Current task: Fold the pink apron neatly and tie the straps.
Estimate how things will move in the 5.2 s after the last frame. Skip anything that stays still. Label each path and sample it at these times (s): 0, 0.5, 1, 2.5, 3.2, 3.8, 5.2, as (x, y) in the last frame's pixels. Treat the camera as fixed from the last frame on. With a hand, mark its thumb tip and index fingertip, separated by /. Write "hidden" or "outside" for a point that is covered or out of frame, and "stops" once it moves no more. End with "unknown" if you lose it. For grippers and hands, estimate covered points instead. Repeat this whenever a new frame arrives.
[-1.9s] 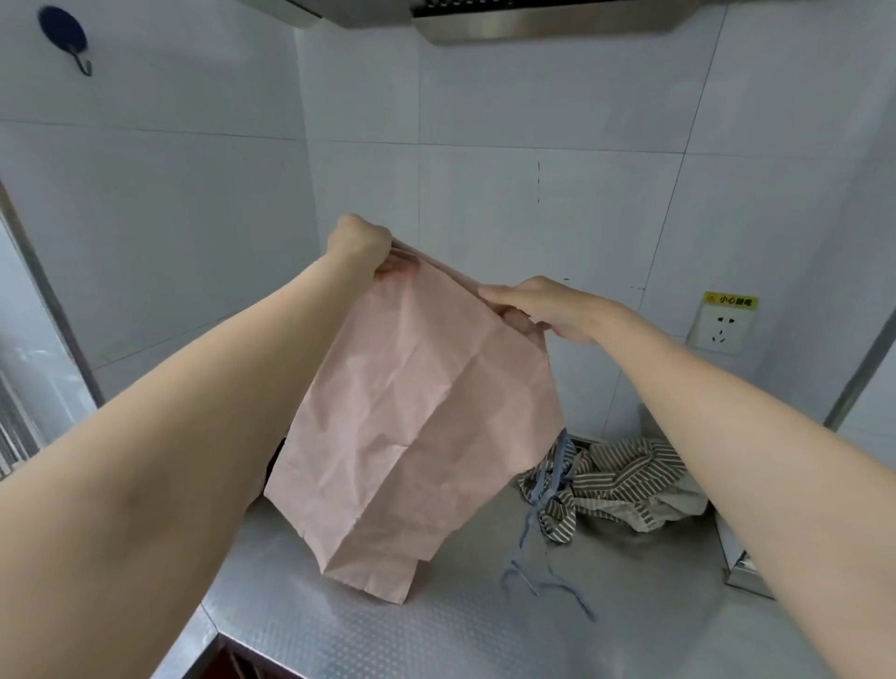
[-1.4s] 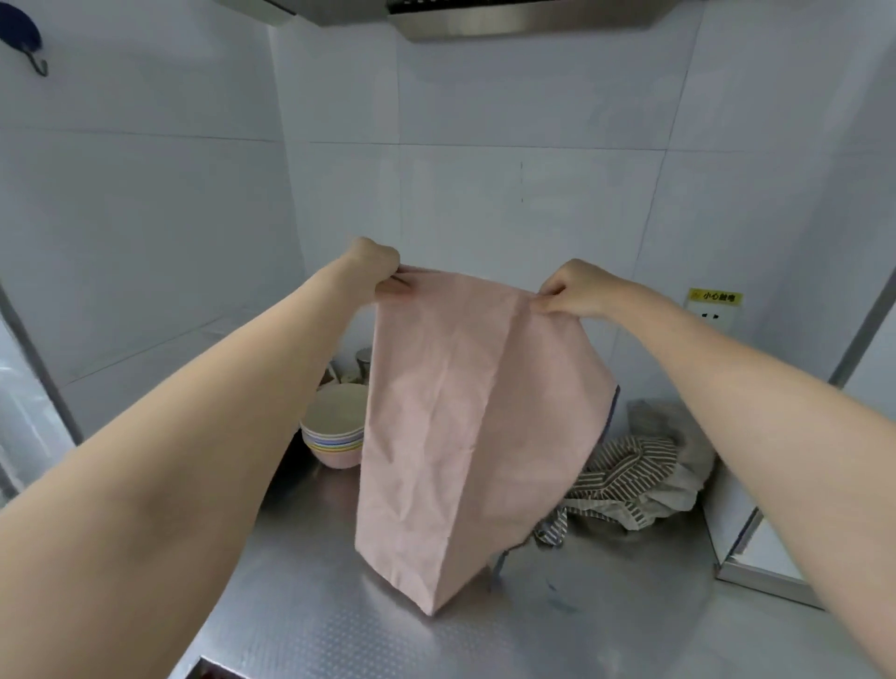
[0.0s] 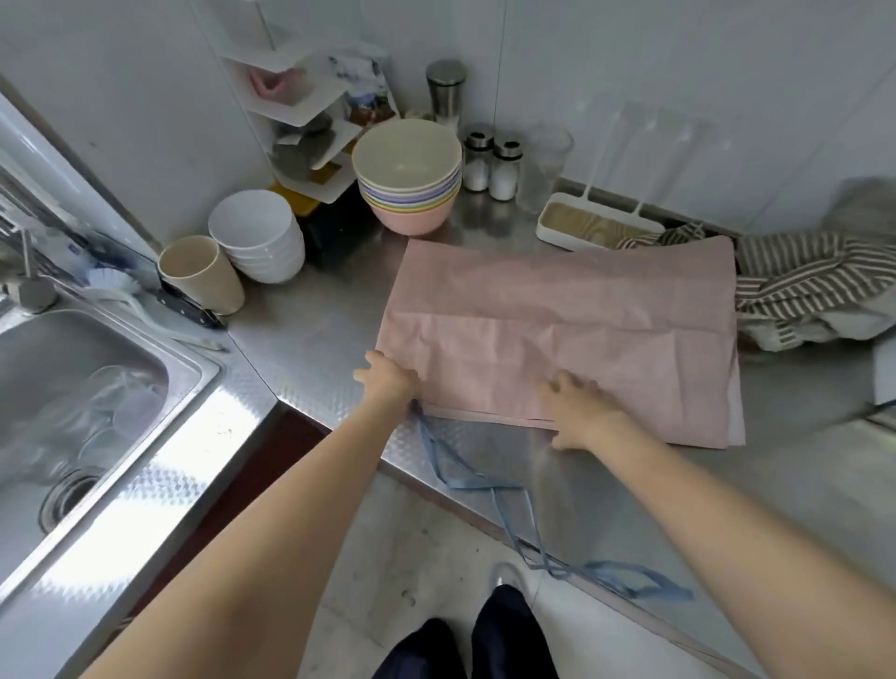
pink apron with blue straps: (560, 340) (552, 367) (549, 378) (554, 406) (630, 253) (622, 357) (568, 378)
left hand: (402, 379)/(381, 364) (402, 388)/(399, 382) (372, 398)/(364, 398) (475, 304)/(512, 267) (516, 126)/(517, 123) (446, 377)/(473, 352) (407, 337)/(404, 341)
right hand: (556, 448)/(546, 390) (520, 416)/(511, 388) (511, 443)/(520, 361) (572, 355)/(577, 296) (698, 196)/(707, 166) (637, 410)/(622, 400) (547, 333)/(562, 343)

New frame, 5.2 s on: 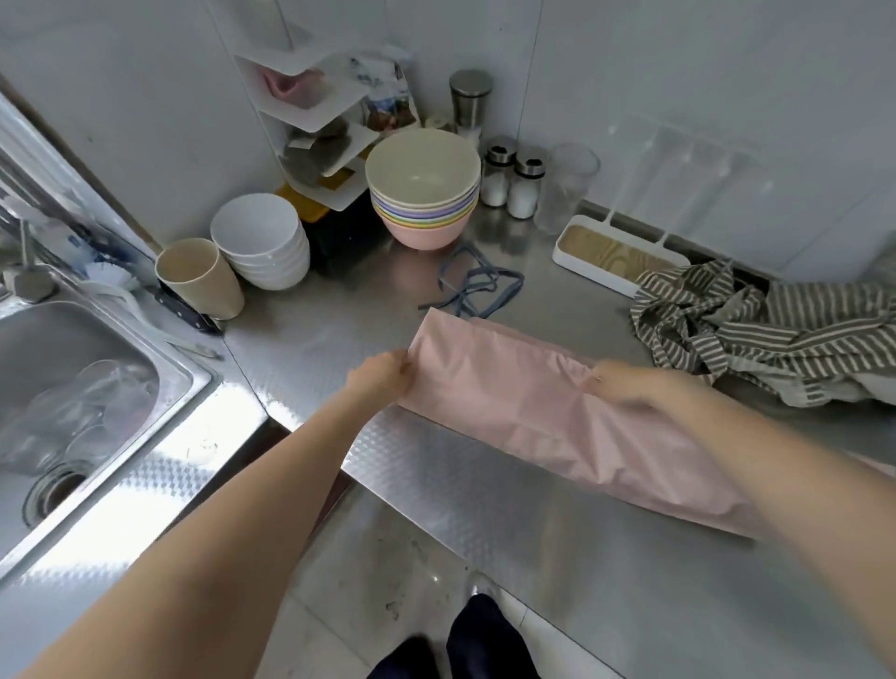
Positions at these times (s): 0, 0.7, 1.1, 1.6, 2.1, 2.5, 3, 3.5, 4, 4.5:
pink apron with blue straps: (574, 420) (569, 425) (569, 453) (573, 432) (560, 432) (563, 430) (570, 427) (644, 423) (614, 421) (607, 432)
left hand: (408, 361)/(404, 363) (376, 356)/(386, 351) (431, 365)/(417, 332) (541, 463)/(545, 409) (530, 465)/(546, 417) (580, 488)/(573, 431) (515, 464)/(532, 424) (644, 348)/(656, 301) (568, 460)/(547, 453) (545, 474)/(527, 463)
right hand: (555, 371)/(571, 379) (561, 357)/(567, 368) (565, 385)/(562, 373) (547, 449)/(557, 404) (647, 475)/(665, 439) (599, 490)/(614, 440) (613, 486)/(596, 447) (673, 464)/(662, 463) (629, 491)/(664, 441) (575, 550)/(584, 486)

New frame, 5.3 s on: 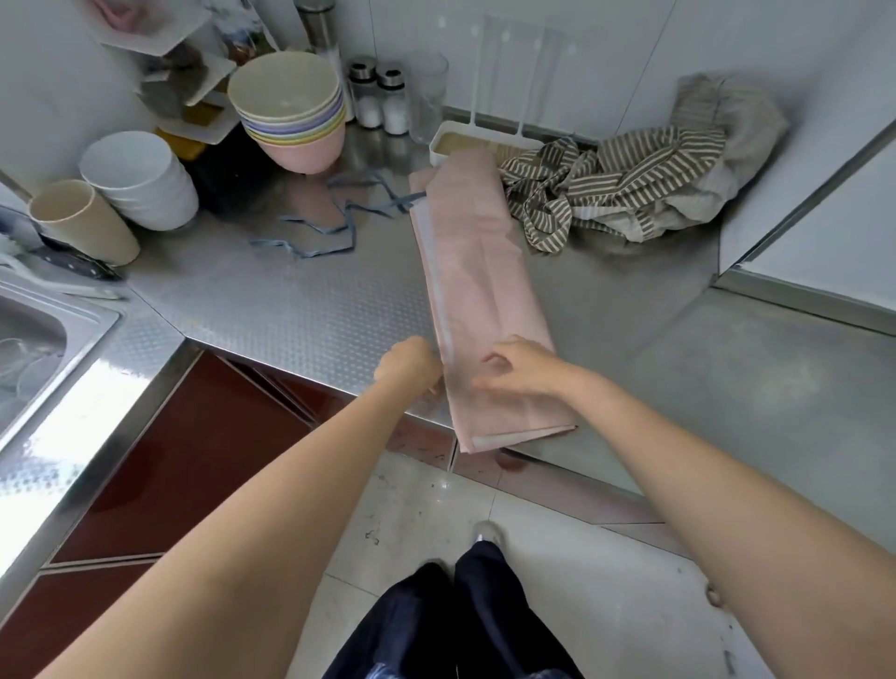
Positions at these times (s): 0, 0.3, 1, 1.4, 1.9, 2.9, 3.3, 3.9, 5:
pink apron with blue straps: (486, 301) (486, 301) (493, 319) (496, 315) (496, 330) (491, 316) (484, 311) (477, 301) (484, 314)
left hand: (429, 364)/(432, 377) (440, 376)/(452, 368) (456, 366)/(444, 375) (442, 329)/(448, 339) (414, 239)/(419, 245) (435, 205)/(437, 210) (428, 216)/(417, 200) (474, 323)/(486, 291) (441, 394)/(439, 374)
right hand: (468, 387)/(482, 365) (481, 441)/(486, 400) (485, 383)/(480, 369) (504, 374)/(484, 342) (447, 219)/(429, 202) (448, 197)/(441, 194) (467, 235)/(459, 220) (510, 316)/(497, 301) (499, 448)/(500, 377)

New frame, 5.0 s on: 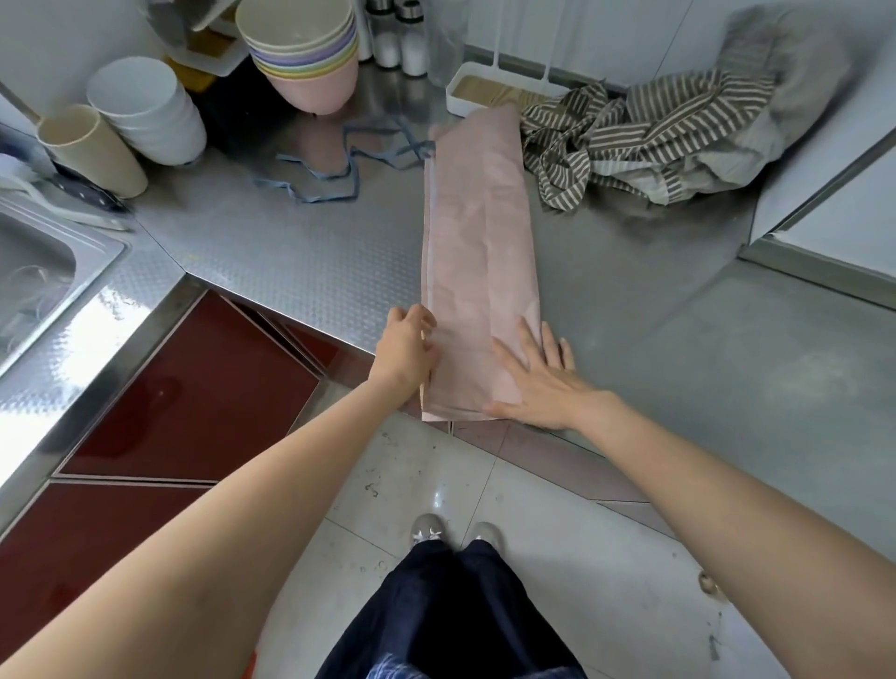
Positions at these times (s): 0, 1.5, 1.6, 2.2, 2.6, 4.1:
left hand: (429, 346)/(430, 325) (432, 349)/(416, 368) (425, 341)/(406, 364) (468, 366)/(483, 318) (467, 374)/(470, 319) (448, 364)/(473, 321)
right hand: (483, 404)/(493, 334) (490, 340)/(515, 352) (486, 347)/(515, 351) (492, 332)/(510, 341) (508, 342)/(511, 335) (517, 327)/(512, 299)

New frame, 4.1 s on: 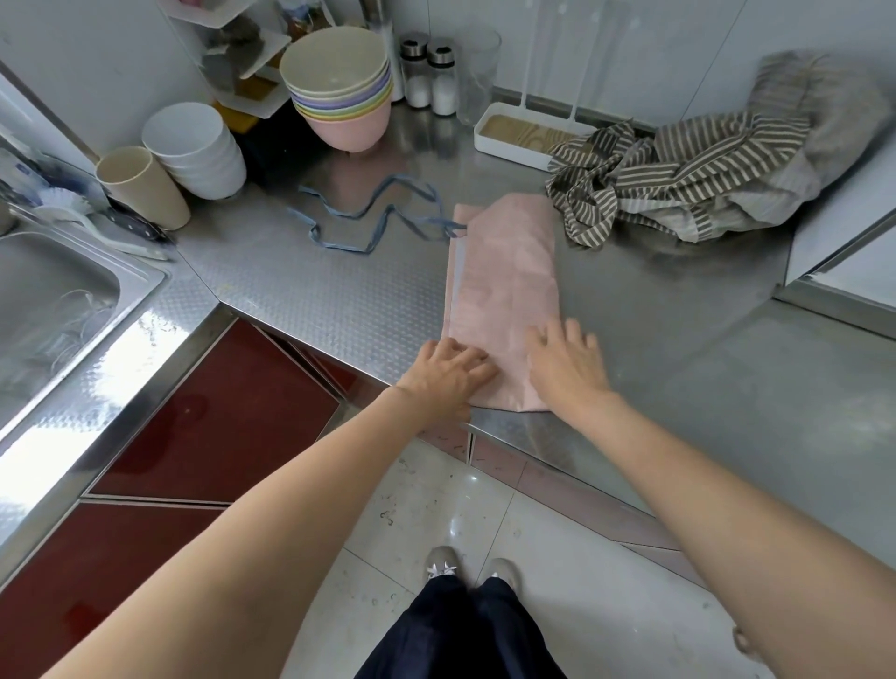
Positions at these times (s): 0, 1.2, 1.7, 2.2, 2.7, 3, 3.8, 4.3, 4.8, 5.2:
pink apron with blue straps: (501, 301) (509, 306) (501, 320) (505, 331) (509, 340) (508, 339) (500, 326) (505, 348) (491, 353) (537, 361)
left hand: (471, 401)/(497, 358) (472, 393)/(491, 346) (458, 358)/(447, 357) (484, 347)/(479, 323) (484, 331)/(466, 323) (460, 328)/(452, 325) (464, 325)/(452, 329) (458, 338)/(458, 307) (452, 337)/(472, 305) (453, 333)/(463, 331)
right hand: (541, 366)/(537, 337) (521, 375)/(528, 336) (551, 354)/(547, 347) (542, 357)/(554, 332) (549, 353)/(551, 340) (535, 347)/(551, 333) (544, 340)/(553, 350) (557, 331)/(565, 338) (503, 354)/(529, 325) (550, 343)/(537, 348)

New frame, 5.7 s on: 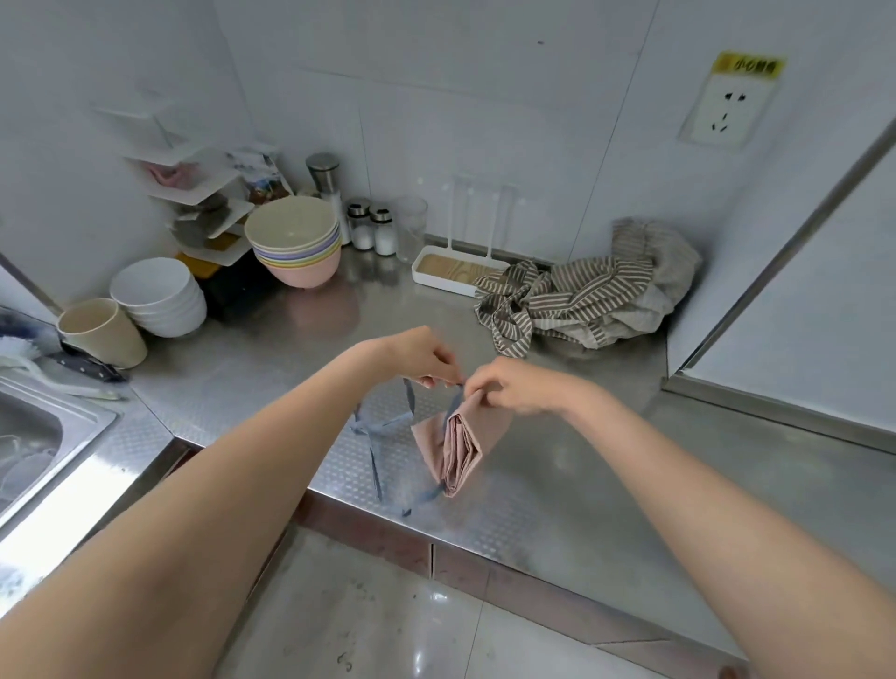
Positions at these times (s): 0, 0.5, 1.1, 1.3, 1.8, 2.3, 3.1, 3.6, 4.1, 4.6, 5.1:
pink apron with blue straps: (466, 438) (450, 391) (496, 354) (504, 349) (499, 441) (485, 418) (490, 447) (513, 387) (512, 362) (507, 422) (491, 392)
left hand: (460, 376)/(454, 382) (453, 344)/(460, 349) (485, 405)/(491, 431) (476, 409)/(483, 448) (472, 394)/(470, 403) (471, 407)/(468, 398) (465, 358)/(479, 357) (469, 413)/(478, 410) (423, 381)/(433, 376) (509, 384)/(504, 365) (425, 384)/(437, 389)
right hand: (492, 398)/(471, 412) (472, 387)/(444, 370) (509, 339)/(499, 336) (513, 335)/(496, 324) (476, 426)/(482, 408) (478, 398)/(474, 397) (471, 420)/(473, 419) (516, 368)/(511, 371) (518, 342)/(503, 340) (497, 398)/(486, 402) (498, 376)/(483, 380)

